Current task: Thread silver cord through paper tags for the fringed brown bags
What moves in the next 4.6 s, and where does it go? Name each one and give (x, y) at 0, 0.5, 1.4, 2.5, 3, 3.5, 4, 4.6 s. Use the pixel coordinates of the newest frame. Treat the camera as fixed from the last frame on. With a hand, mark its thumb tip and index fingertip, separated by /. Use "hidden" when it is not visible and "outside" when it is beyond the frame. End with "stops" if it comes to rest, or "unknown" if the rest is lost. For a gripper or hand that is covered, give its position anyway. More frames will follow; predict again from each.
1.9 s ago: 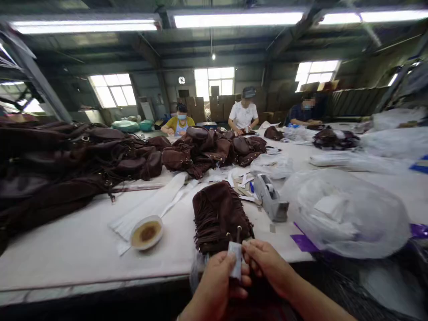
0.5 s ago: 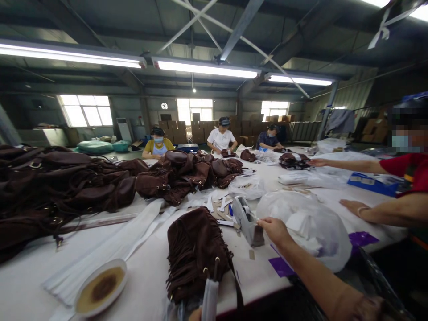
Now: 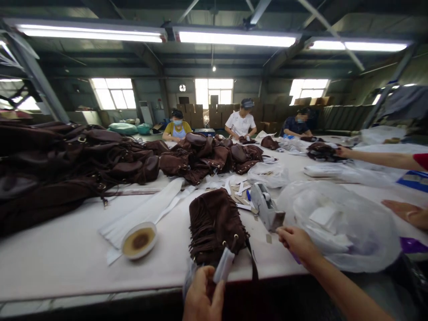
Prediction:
fringed brown bag: (217, 225) (217, 225) (217, 225) (217, 225) (218, 223) (220, 212) (220, 199) (218, 196)
small white paper tag: hidden (225, 264) (227, 263) (234, 262) (220, 216) (210, 204) (209, 189) (209, 189)
coiled silver-grey strap: (190, 276) (190, 276) (190, 276) (190, 276) (190, 276) (190, 276) (210, 238) (179, 221)
right hand: (274, 229)/(276, 236) (219, 277)/(231, 296) (224, 278)/(230, 280) (238, 279)/(235, 286) (252, 238)/(251, 234) (258, 262)/(243, 248) (252, 268)/(240, 269) (249, 258)/(247, 259)

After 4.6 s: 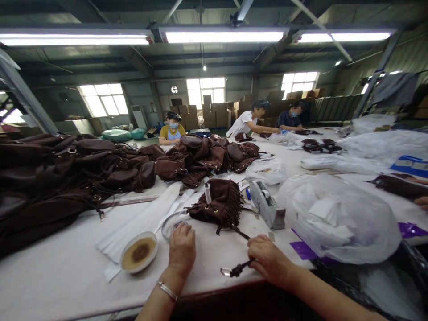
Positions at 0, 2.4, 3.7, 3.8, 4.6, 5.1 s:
coiled silver-grey strap: (179, 228) hidden hidden hidden (181, 240) (181, 240)
translucent white paper sleeve: hidden hidden hidden hidden (268, 232) (205, 289)
left hand: (193, 235)/(199, 232) (324, 211)/(331, 211) (315, 208)/(321, 205) (313, 209)/(319, 206) (243, 213)/(232, 226) (191, 273)/(194, 282)

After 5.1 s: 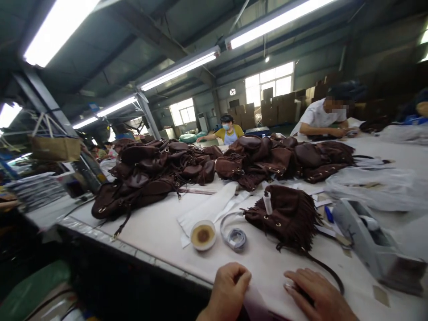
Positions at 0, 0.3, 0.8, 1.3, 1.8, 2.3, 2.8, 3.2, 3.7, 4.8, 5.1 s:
translucent white paper sleeve: (262, 299) (272, 296) (290, 292) (294, 293) (284, 309) (278, 318) (265, 304) (279, 306) (282, 311) outside outside
left hand: (248, 274)/(251, 284) (299, 305)/(304, 302) (209, 242)/(203, 237) (256, 260)/(254, 272) (282, 290)/(283, 305) (274, 306)/(271, 320) (261, 301)/(257, 310) (272, 301)/(272, 310) (276, 307)/(278, 317) outside (293, 313)/outside
right hand: (293, 292)/(285, 280) (284, 307)/(275, 295) (282, 289)/(287, 306) (280, 276)/(292, 297) (284, 306)/(284, 298) (287, 292)/(294, 308) (308, 310)/(306, 310) (310, 303)/(311, 307) (312, 320)/(302, 310) (311, 316)/(305, 317) (306, 316)/(304, 318)

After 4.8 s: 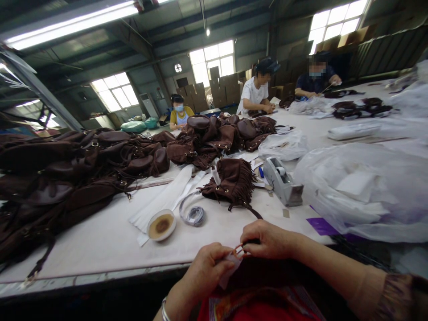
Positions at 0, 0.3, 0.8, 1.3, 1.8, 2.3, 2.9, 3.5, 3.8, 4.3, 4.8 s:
translucent white paper sleeve: (231, 265) (231, 263) (238, 256) (242, 250) (232, 241) (236, 236) (238, 234) (230, 237) (230, 237) (237, 233) (241, 234)
left hand: (231, 266)/(238, 266) (235, 255)/(238, 261) unknown
right hand: (247, 250)/(244, 253) (244, 252)/(244, 254) (244, 242)/(243, 240) (242, 244)/(242, 238) (245, 239)/(248, 242) (247, 234)/(247, 238) (247, 237)/(245, 234) (247, 233)/(249, 235) (246, 232)/(249, 236) (250, 227)/(253, 232) (248, 232)/(244, 230)

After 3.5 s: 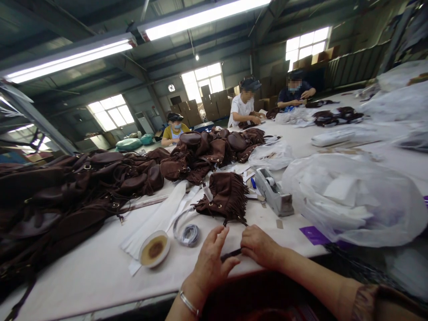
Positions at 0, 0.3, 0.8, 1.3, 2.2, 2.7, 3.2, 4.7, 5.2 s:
translucent white paper sleeve: (225, 257) (225, 256) (232, 251) (237, 252) (217, 253) (238, 255) (237, 253) (204, 250) (229, 235)
left hand: (236, 260)/(229, 231) (221, 256)/(223, 256) (227, 243)/(230, 253) (232, 243)/(235, 253) (194, 257)/(194, 257) (231, 258)/(234, 254) (231, 247)/(230, 252) (232, 225)/(235, 228) (231, 241)/(227, 234)
right hand: (243, 249)/(245, 252) (242, 249)/(245, 253) (245, 243)/(248, 248) (244, 248)/(239, 246) (242, 245)/(241, 252) (257, 243)/(255, 246) (254, 241)/(254, 246) (242, 226)/(234, 227) (241, 226)/(233, 223)

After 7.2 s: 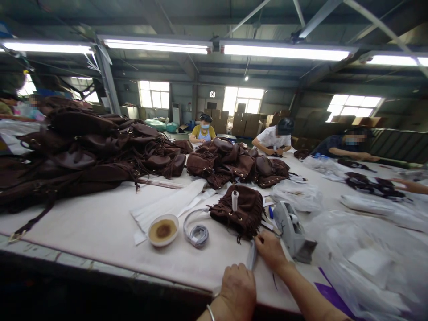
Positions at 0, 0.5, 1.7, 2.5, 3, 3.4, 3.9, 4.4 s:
translucent white paper sleeve: (251, 259) (248, 256) (233, 279) (236, 276) (228, 264) (227, 262) (231, 262) (237, 262)
left hand: (248, 280)/(248, 282) (235, 274)/(240, 275) (229, 271)/(219, 278) (227, 267)/(229, 271) (221, 263)/(222, 261) (222, 255)/(223, 265) (229, 258)/(229, 261) (232, 258)/(235, 262)
right hand: (257, 235)/(258, 243) (259, 244)/(256, 245) (244, 286)/(242, 294) (236, 264)/(236, 267) (236, 266)/(235, 271) (237, 272)/(234, 276) (240, 272)/(238, 272) (243, 272)/(238, 260)

